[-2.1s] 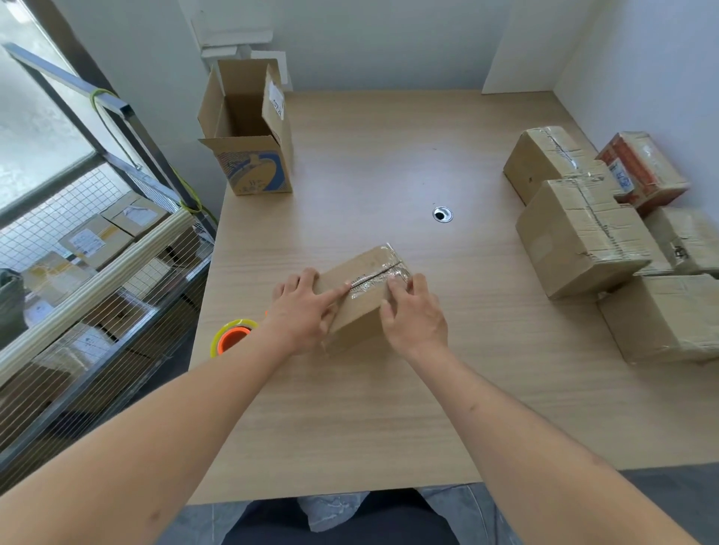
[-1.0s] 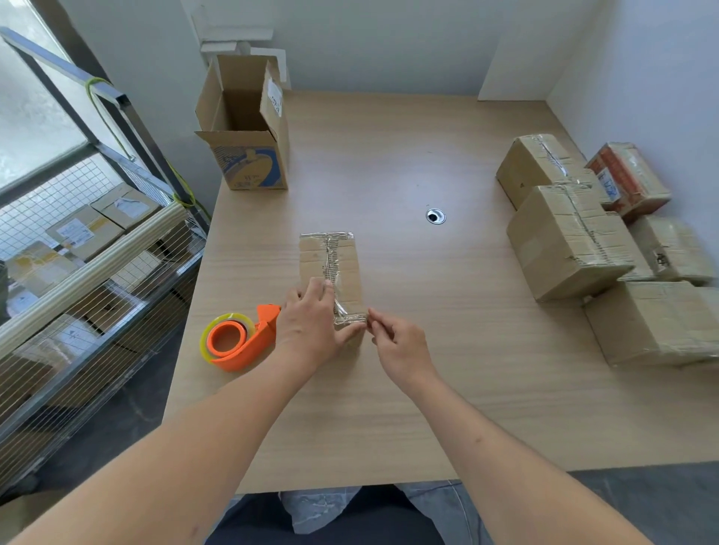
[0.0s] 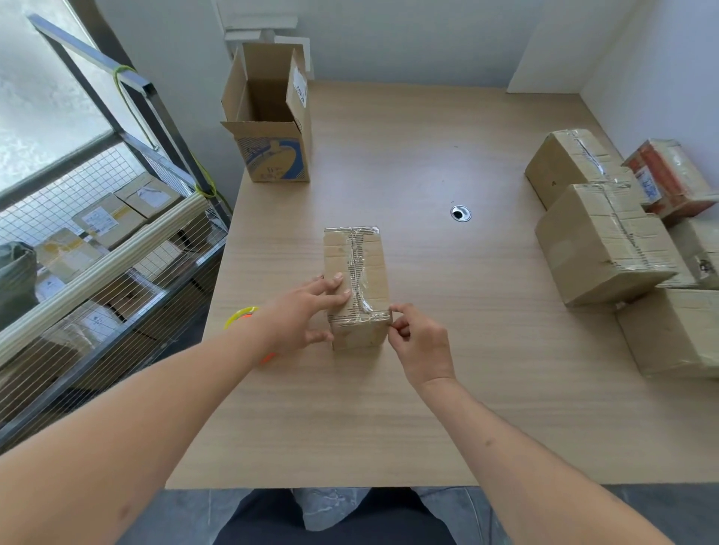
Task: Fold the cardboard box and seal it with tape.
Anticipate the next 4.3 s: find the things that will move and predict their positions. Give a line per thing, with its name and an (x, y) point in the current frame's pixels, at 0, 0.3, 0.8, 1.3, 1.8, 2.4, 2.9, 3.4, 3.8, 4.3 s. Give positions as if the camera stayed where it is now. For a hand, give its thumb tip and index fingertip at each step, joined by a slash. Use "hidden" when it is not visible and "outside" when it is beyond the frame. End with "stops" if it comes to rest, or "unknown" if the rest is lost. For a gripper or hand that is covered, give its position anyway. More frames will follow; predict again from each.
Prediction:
small taped cardboard box: (357, 285) (359, 285) (359, 281) (360, 280) (370, 277) (492, 244) (706, 334) (715, 362) (667, 368) (642, 351)
left hand: (331, 333)/(346, 289) (333, 330)/(349, 287) (331, 330)/(353, 288) (319, 307)/(353, 290) (311, 260)/(330, 234) (432, 200)/(459, 163) outside outside (689, 331)/(689, 296) (679, 347)/(659, 314)
right hand: (392, 333)/(386, 312) (391, 326)/(393, 322) (336, 339)/(362, 295) (329, 317)/(370, 287) (328, 291)/(363, 251) (461, 247)/(534, 188) outside outside outside outside

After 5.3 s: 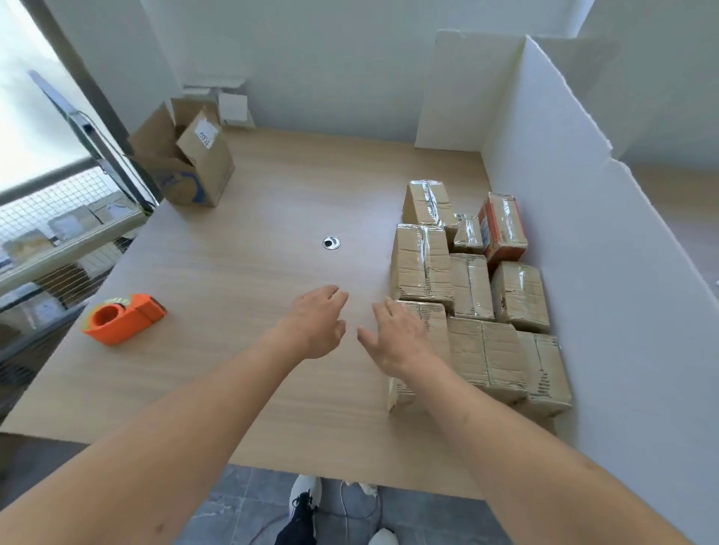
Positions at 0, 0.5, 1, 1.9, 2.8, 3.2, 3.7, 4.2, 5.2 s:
cardboard box with blue print and white label: (185, 155) (185, 155) (185, 155) (184, 151) (184, 179) (182, 219) (195, 239) (196, 243) (178, 235)
left hand: (342, 318)/(342, 293) (179, 259)/(179, 229) (48, 227)/(54, 192) (116, 170)/(120, 155) (113, 183)/(126, 158) (104, 216)/(121, 202) (129, 238)/(139, 237) (118, 247)/(110, 195) (123, 219)/(136, 216)
right hand: (359, 326)/(377, 304) (194, 260)/(223, 245) (66, 226)/(108, 213) (132, 171)/(145, 151) (150, 177)/(151, 181) (167, 215)/(165, 219) (187, 236)/(200, 212) (160, 253)/(192, 238) (151, 200)/(173, 219)

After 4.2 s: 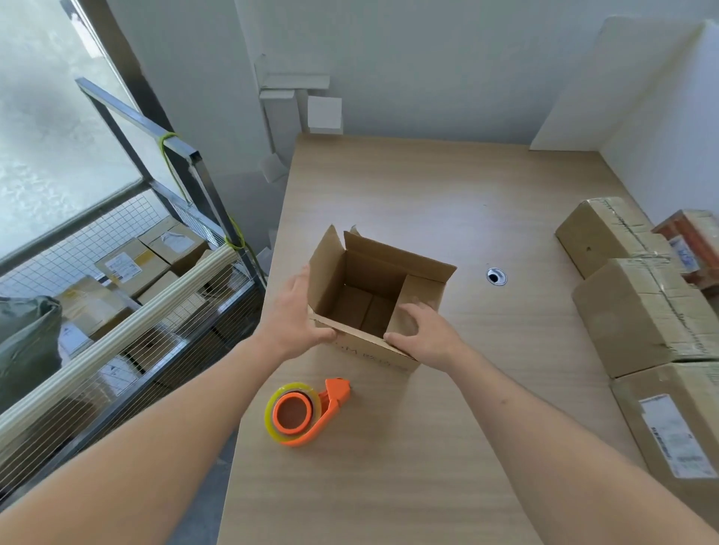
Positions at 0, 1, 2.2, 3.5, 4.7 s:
cardboard box with blue print and white label: (376, 301) (358, 293) (347, 305) (342, 320) (344, 330)
orange tape dispenser: (304, 411) (304, 411) (304, 411) (287, 367) (312, 315)
left hand: (343, 333)/(309, 261) (326, 291)/(328, 282) (297, 319)/(284, 290) (265, 395)/(275, 340) (293, 331)/(322, 283)
right hand: (386, 333)/(400, 302) (368, 265)/(375, 281) (352, 306)/(354, 282) (348, 328)/(347, 302) (364, 336)/(356, 318)

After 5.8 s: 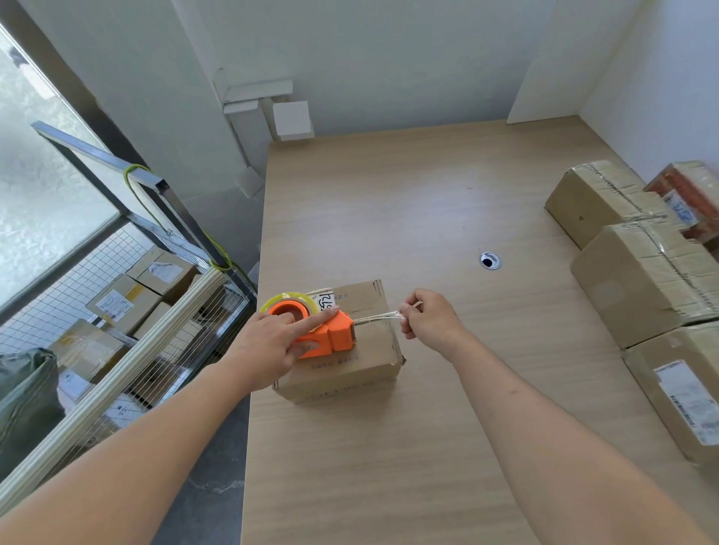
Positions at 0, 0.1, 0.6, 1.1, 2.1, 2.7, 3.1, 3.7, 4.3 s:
orange tape dispenser: (310, 328) (311, 327) (312, 324) (311, 326) (203, 353) (230, 376) (218, 382) (234, 381) (236, 400)
left hand: (316, 336)/(329, 296) (317, 335)/(329, 295) (318, 334)/(330, 294) (320, 337)/(330, 296) (210, 332)/(228, 314) (238, 359)/(255, 334) (234, 379)/(245, 339) (264, 357)/(276, 335) (261, 389)/(270, 358)
right hand: (408, 307)/(407, 314) (409, 306)/(407, 313) (391, 310)/(390, 303) (378, 307)/(394, 302) (376, 307)/(393, 305) (295, 329)/(345, 294) (275, 348)/(342, 291) stops

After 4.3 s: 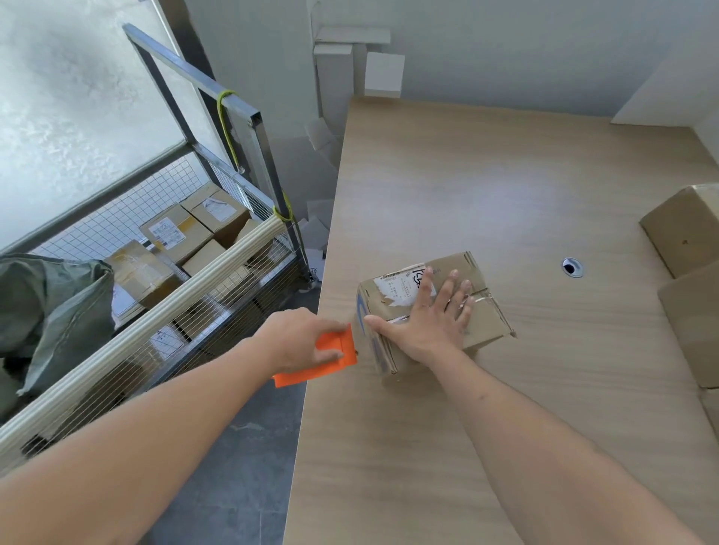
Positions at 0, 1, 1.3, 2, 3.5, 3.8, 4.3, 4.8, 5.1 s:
orange tape dispenser: (318, 356) (366, 331) (388, 341) (419, 384) (358, 379) (344, 381) (371, 374) (324, 310) (327, 292)
left hand: (345, 350)/(352, 322) (349, 352)/(361, 277) (375, 363)/(388, 283) (407, 387)/(443, 336) (349, 383)/(376, 340) (348, 378)/(373, 336) (368, 363)/(366, 356) (328, 320)/(320, 269) (326, 314)/(325, 262)
right hand: (366, 314)/(434, 268) (413, 320)/(401, 302) (433, 349)/(421, 328) (473, 348)/(474, 354) (439, 374)/(449, 363) (416, 367)/(451, 361) (398, 367)/(436, 346) (446, 367)/(455, 309) (391, 338)/(411, 310)

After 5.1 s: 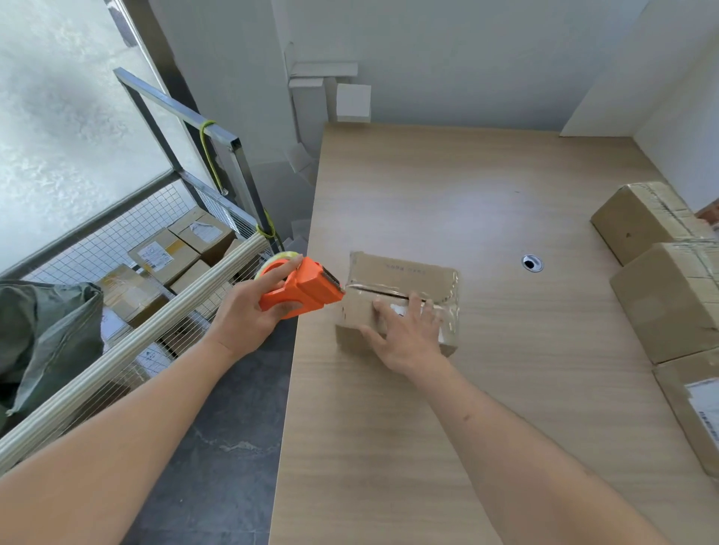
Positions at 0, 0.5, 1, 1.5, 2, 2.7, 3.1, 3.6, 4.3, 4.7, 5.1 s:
cardboard box with blue print and white label: (400, 303) (403, 309) (371, 297) (376, 306) (376, 306) (376, 306) (374, 297) (372, 291) stops
orange tape dispenser: (299, 285) (304, 286) (306, 283) (327, 303) (293, 354) (299, 352) (311, 349) (309, 361) (293, 368) (310, 362) (273, 369)
left hand: (298, 305)/(296, 259) (301, 307)/(300, 261) (299, 300)/(298, 255) (320, 320)/(328, 273) (294, 357)/(310, 317) (300, 353)/(314, 316) (312, 350)/(324, 314) (311, 364)/(322, 325) (302, 358)/(306, 333) (320, 354)/(316, 334) (328, 348)/(324, 337)
right hand: (362, 328)/(380, 304) (346, 352)/(399, 296) (377, 347)/(369, 296) (366, 292)/(363, 289) (447, 324)/(445, 327) (428, 328)/(435, 313) (404, 339)/(399, 335) (351, 336)/(376, 291) (343, 344)/(371, 291) stops

